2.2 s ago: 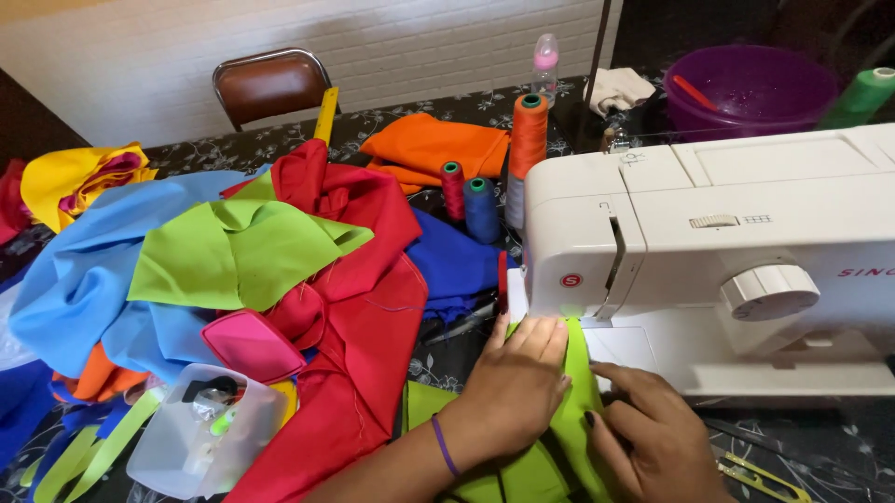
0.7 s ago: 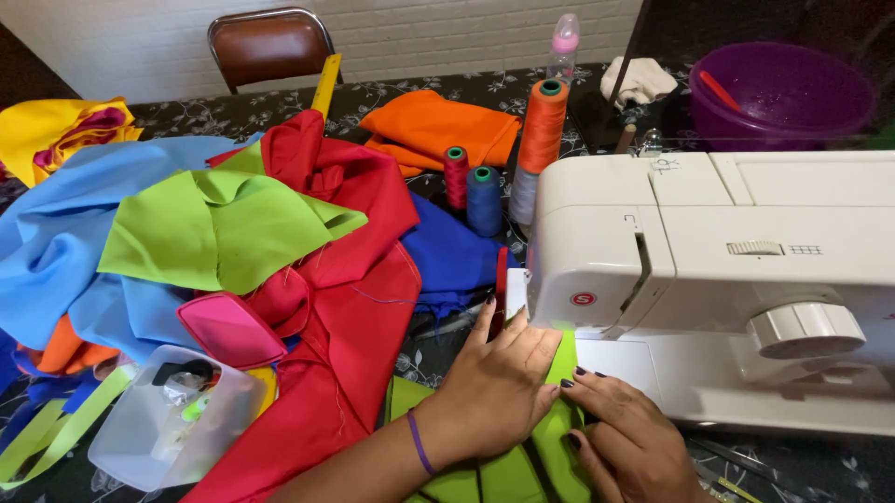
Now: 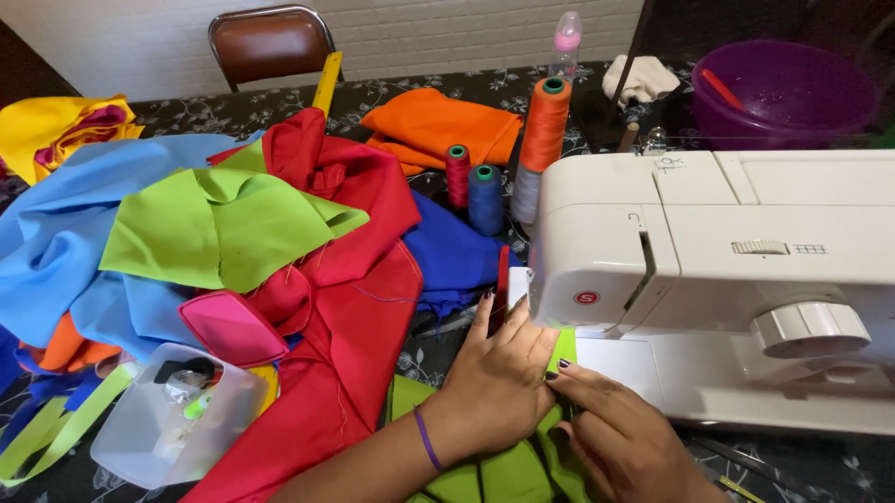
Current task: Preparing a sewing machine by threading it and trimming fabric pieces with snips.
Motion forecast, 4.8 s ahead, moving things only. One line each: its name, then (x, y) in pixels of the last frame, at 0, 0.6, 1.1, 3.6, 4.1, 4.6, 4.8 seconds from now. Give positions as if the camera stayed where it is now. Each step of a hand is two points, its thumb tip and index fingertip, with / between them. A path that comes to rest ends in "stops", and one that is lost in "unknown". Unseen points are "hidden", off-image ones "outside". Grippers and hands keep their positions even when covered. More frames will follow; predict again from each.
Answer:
lime green fabric piece with sewn seams: (524, 458) (525, 460) (546, 446) outside outside (443, 413) (465, 385)
left hand: (545, 386)/(554, 334) (552, 383)/(542, 340) (560, 383)/(541, 337) (496, 441)/(470, 476) outside (484, 276)/(487, 262) (513, 241)/(510, 232)
right hand: (565, 431)/(569, 420) (564, 425)/(574, 425) (641, 319)/(645, 295) unknown

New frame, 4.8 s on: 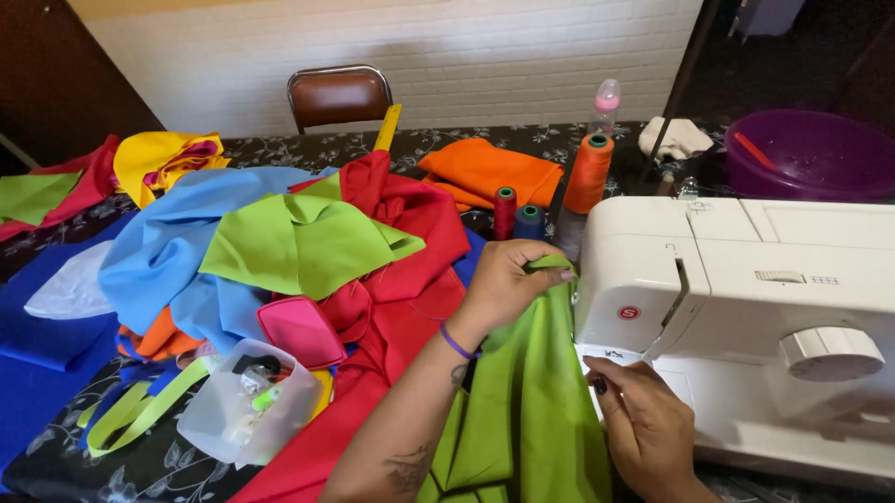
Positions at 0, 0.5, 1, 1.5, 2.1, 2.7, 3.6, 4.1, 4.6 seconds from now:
lime green fabric piece with sewn seams: (524, 398) (526, 397) (540, 484) outside outside outside outside outside outside
left hand: (573, 273)/(571, 265) (554, 281)/(552, 279) (470, 391)/(476, 381) outside/(706, 496) outside outside outside outside outside
right hand: (604, 385)/(590, 360) (597, 383)/(580, 380) outside outside outside outside outside outside outside

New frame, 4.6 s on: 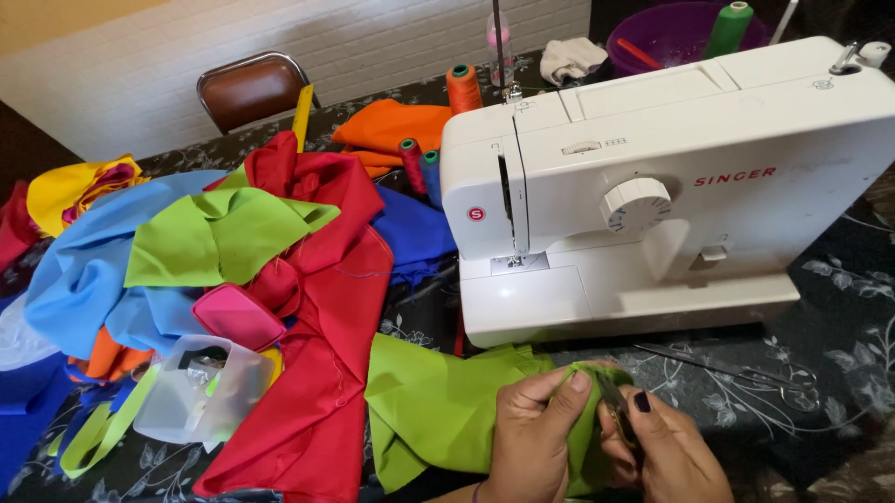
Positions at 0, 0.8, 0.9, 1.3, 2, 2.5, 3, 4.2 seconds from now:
yellow thread snips: (620, 412) (640, 420) (633, 425) (626, 427) (627, 428) (627, 425) (637, 428) (716, 406)
left hand: (589, 374)/(610, 366) (590, 382)/(600, 384) (581, 375)/(586, 387) (581, 379)/(598, 381) (583, 378)/(592, 395) (583, 380)/(598, 390) (580, 377)/(576, 410) (579, 384)/(582, 397)
right hand: (635, 397)/(596, 424) (655, 399)/(629, 443) (646, 401)/(612, 440) (638, 407)/(606, 431) (639, 407)/(612, 429) (640, 403)/(609, 439) (648, 405)/(619, 445) (726, 369)/(694, 424)

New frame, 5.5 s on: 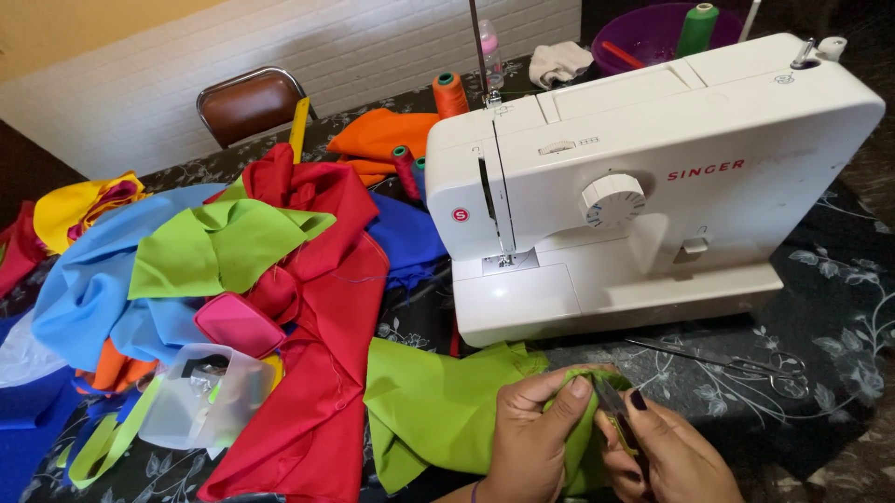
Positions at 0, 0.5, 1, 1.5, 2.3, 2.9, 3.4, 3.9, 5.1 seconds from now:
lime green fabric piece with sewn seams: (473, 411) (461, 402) (447, 402) stops
yellow thread snips: (618, 416) (665, 382) (685, 466) (626, 433) (607, 422) stops
left hand: (590, 380)/(608, 372) (582, 404)/(596, 407) (555, 412)/(559, 408) (562, 428)/(567, 428) (558, 420)/(564, 421) (556, 422)/(568, 417) (554, 425)/(569, 422) (556, 432)/(570, 426) (558, 434)/(571, 424)
right hand: (631, 393)/(606, 434) (622, 402)/(606, 345) (642, 473)/(633, 490) (596, 424)/(581, 414) (620, 430)/(629, 452) (616, 427)/(623, 448) (618, 423)/(631, 469) (615, 417)/(633, 470) (623, 420)/(628, 471)

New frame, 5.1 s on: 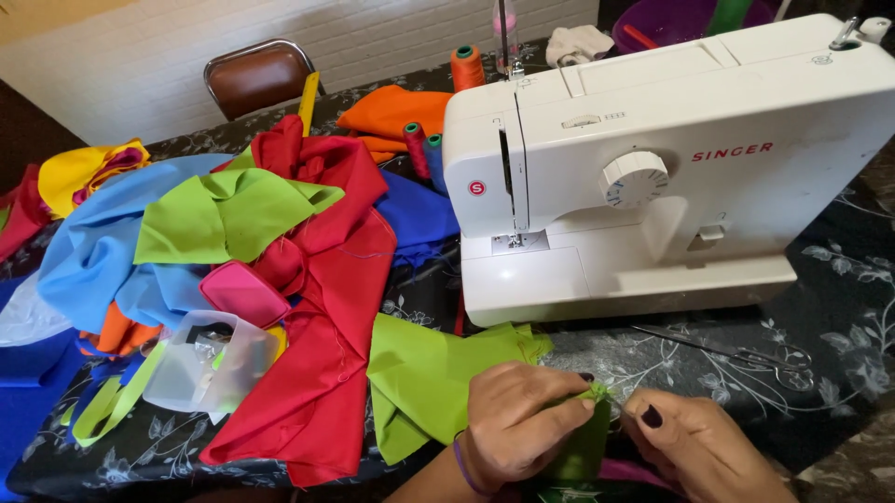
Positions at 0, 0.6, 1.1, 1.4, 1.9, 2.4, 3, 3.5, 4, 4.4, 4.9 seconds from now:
lime green fabric piece with sewn seams: (456, 380) (460, 382) (460, 381) (462, 380) (461, 380) (460, 382) (458, 382) (459, 383) (459, 385) (460, 389) (490, 401)
yellow thread snips: (621, 412) (659, 392) (639, 415) (633, 407) (646, 398) (629, 404) (629, 403) (627, 398) (679, 394) (633, 397) (631, 367)
left hand: (576, 416)/(588, 407) (593, 417)/(596, 417) (583, 416)/(596, 410) (590, 417)/(599, 411) (591, 409)/(595, 407) (597, 417)/(596, 410) (591, 413)/(592, 410) (596, 423)/(597, 421) (597, 421)/(593, 424) (577, 382)/(565, 389) (560, 374)/(561, 365)
right hand: (636, 407)/(638, 458) (624, 394)/(625, 405) (645, 428)/(640, 414) (634, 427)/(642, 409) (641, 413)/(662, 413) (625, 422)/(635, 403) (635, 421)/(640, 410) (635, 412)/(637, 418) (689, 394)/(680, 426) (635, 413)/(619, 418) (631, 386)/(639, 354)

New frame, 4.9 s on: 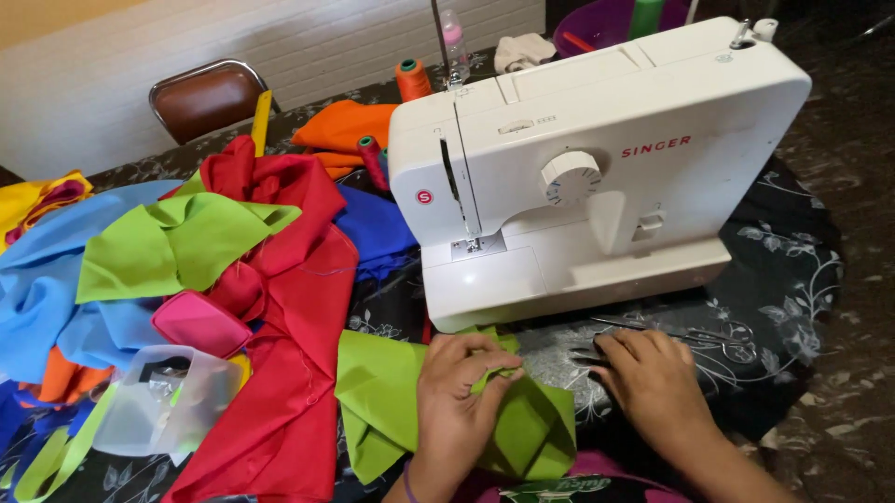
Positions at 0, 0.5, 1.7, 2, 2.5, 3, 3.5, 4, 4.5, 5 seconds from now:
lime green fabric piece with sewn seams: (454, 402) (464, 409) (439, 409) (423, 402) (413, 400) (413, 401) (427, 392) (411, 400) stops
yellow thread snips: (590, 355) (617, 348) stops
large metal scissors: (692, 337) (671, 338) (619, 438) (576, 446) (539, 447) (609, 418) (551, 406) outside (529, 443) (522, 445)
left hand: (520, 368)/(520, 360) (476, 375)/(486, 359) (508, 387)/(504, 380) (520, 416)/(514, 403) (527, 443)/(529, 418) (534, 428)/(528, 408) (494, 394)/(508, 382) (498, 401)/(504, 378) (499, 415)/(498, 368) (504, 420)/(505, 366)
right hand: (594, 374)/(599, 342) (736, 382)/(686, 336) (691, 501)/(653, 434) (639, 496)/(611, 425) (604, 502)/(588, 417) (609, 491)/(616, 415) (560, 411)/(550, 387) (556, 447)/(545, 435) (587, 441)/(607, 400) (584, 442)/(607, 403)

